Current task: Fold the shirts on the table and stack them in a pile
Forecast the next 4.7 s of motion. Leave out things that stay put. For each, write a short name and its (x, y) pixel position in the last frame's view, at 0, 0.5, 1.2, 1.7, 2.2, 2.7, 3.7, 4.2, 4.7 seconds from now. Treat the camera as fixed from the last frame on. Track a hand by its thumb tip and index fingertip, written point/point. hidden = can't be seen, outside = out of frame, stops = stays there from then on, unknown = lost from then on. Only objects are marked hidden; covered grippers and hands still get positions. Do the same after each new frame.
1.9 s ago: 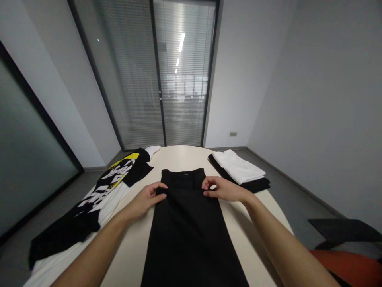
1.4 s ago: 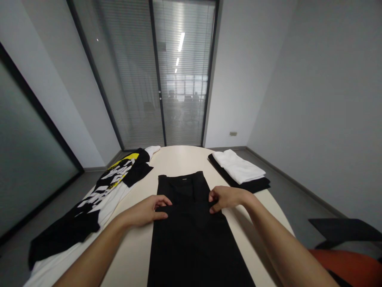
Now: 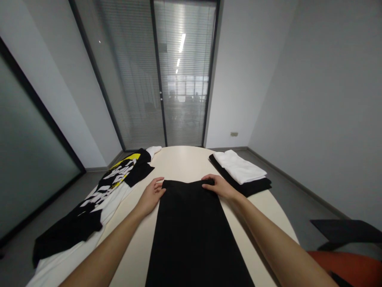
plain black T-shirt: (192, 233) (192, 232) (192, 232) (192, 233) (192, 233) (191, 231) (189, 232) (187, 228) (185, 215)
left hand: (169, 187)/(165, 178) (166, 184)/(163, 179) (166, 187)/(163, 181) (166, 189)/(164, 187) (166, 192)/(163, 185) (162, 189)/(161, 182) (160, 197)/(155, 198) (161, 191)/(157, 187) (158, 185)/(156, 180)
right hand: (203, 183)/(202, 180) (203, 182)/(202, 175) (206, 187)/(207, 182) (205, 184)/(206, 183) (206, 188)/(211, 189) (203, 183)/(210, 182) (205, 194)/(215, 195) (203, 183)/(209, 183) (208, 178)/(210, 176)

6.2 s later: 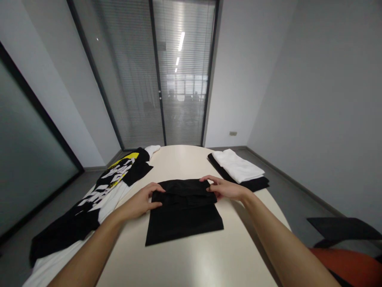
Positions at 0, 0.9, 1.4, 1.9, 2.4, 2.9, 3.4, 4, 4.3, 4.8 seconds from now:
plain black T-shirt: (184, 210) (185, 199) (185, 206) (186, 191) (187, 192) (187, 192) (187, 192) (186, 193) (186, 195) (188, 202)
left hand: (161, 204)/(165, 192) (162, 202)/(167, 184) (158, 223)/(167, 205) (162, 209)/(169, 188) (157, 205)/(171, 195) (161, 201)/(163, 199) (165, 208)/(167, 203) (166, 199)/(168, 201) (169, 214)/(169, 210) (173, 216)/(171, 213)
right hand: (206, 191)/(200, 182) (204, 184)/(203, 180) (208, 194)/(200, 188) (203, 182)/(202, 176) (205, 183)/(203, 177) (209, 187)/(203, 177) (211, 192)/(203, 178) (206, 193)/(203, 193) (204, 204)/(205, 199) (197, 198)/(202, 200)

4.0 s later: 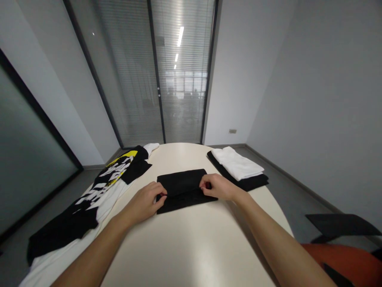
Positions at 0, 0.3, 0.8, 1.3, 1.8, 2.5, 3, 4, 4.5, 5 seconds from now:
plain black T-shirt: (184, 191) (185, 192) (186, 199) (183, 204) (182, 205) (182, 198) (191, 194) (193, 196) (196, 197) (215, 174)
left hand: (164, 197)/(166, 199) (167, 211)/(168, 207) (172, 213)/(170, 211) (177, 205)/(177, 185) (176, 205)/(175, 186) (171, 192)/(169, 190) (185, 217)/(191, 203) (190, 215)/(191, 192) (188, 217)/(194, 198) (175, 197)/(172, 184)
right hand: (205, 191)/(202, 190) (203, 201)/(204, 197) (195, 196)/(201, 197) (185, 202)/(182, 182) (185, 209)/(179, 189) (197, 204)/(189, 188) (199, 186)/(207, 187) (201, 188)/(206, 186) (196, 179)/(204, 179) (210, 156)/(212, 153)

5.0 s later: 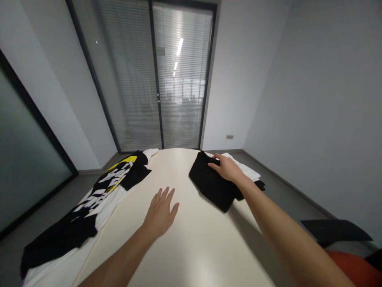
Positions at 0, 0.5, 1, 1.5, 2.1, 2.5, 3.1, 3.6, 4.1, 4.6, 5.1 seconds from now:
plain black T-shirt: (215, 181) (235, 159) (235, 168) (240, 166) (239, 166) (235, 167) stops
black T-shirt with yellow and white print: (97, 200) (97, 200) (97, 200) (97, 200) (97, 200) (97, 200) (97, 200) (109, 191) (130, 190) (150, 195) (168, 201)
left hand: (176, 204)/(173, 191) (178, 202)/(175, 190) (179, 201)/(176, 190) (178, 201)/(176, 191) (177, 203)/(175, 192) (176, 203)/(174, 192) (130, 186)/(119, 182) (144, 182)/(144, 168) (160, 192)/(160, 182) (174, 202)/(176, 191) (179, 210)/(183, 200)
right hand: (210, 164)/(212, 160) (232, 144)/(235, 143) (235, 160)/(242, 160) (215, 160)/(219, 156) (213, 165)/(219, 156) (212, 161)/(216, 158) (197, 179)/(196, 178) (197, 180)/(196, 180) (196, 182)/(195, 181) (180, 199)/(176, 191) (196, 184)/(191, 180)

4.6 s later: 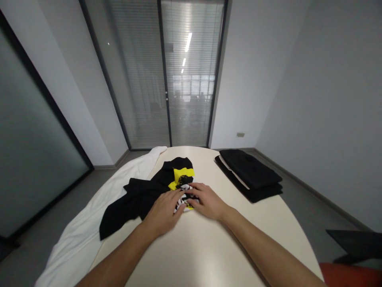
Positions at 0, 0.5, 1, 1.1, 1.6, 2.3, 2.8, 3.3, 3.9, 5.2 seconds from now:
black T-shirt with yellow and white print: (158, 193) (176, 200) (180, 213) (182, 214) (182, 215) (182, 219) (183, 218) (183, 218) (178, 215) (181, 207)
left hand: (183, 202)/(184, 191) (188, 211)/(192, 201) (174, 196)/(173, 183) (171, 197)/(170, 184) (160, 197)/(163, 192) (171, 196)/(167, 203) (165, 195)/(164, 187) (155, 191)/(155, 189) (163, 189)/(161, 183) (145, 185)/(139, 172)
right hand: (189, 199)/(185, 190) (206, 185)/(200, 180) (200, 203)/(210, 209) (200, 203)/(210, 207) (216, 178)/(217, 182) (207, 191)/(206, 190) (226, 182)/(218, 175) (223, 183)/(217, 177) (204, 186)/(204, 182) (218, 216)/(212, 213)

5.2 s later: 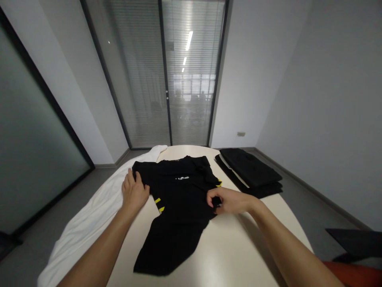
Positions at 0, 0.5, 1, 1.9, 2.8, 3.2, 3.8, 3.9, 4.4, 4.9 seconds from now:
black T-shirt with yellow and white print: (180, 205) (182, 205) (181, 207) (184, 206) (187, 214) stops
left hand: (145, 183)/(139, 171) (165, 192)/(164, 183) (145, 187)/(152, 173) (158, 197)/(164, 184) (168, 197)/(166, 186) (165, 191)/(163, 181) (150, 184)/(150, 178) (151, 182)/(151, 174) (152, 179)/(149, 174) (152, 183)/(149, 180)
right hand: (217, 214)/(211, 211) (208, 225)/(206, 218) (209, 227)/(209, 224) (222, 182)/(220, 180) (217, 249)/(208, 252) (206, 210)/(204, 200) (202, 208)/(198, 195) (195, 224)/(191, 212) outside (169, 275)/(160, 258)

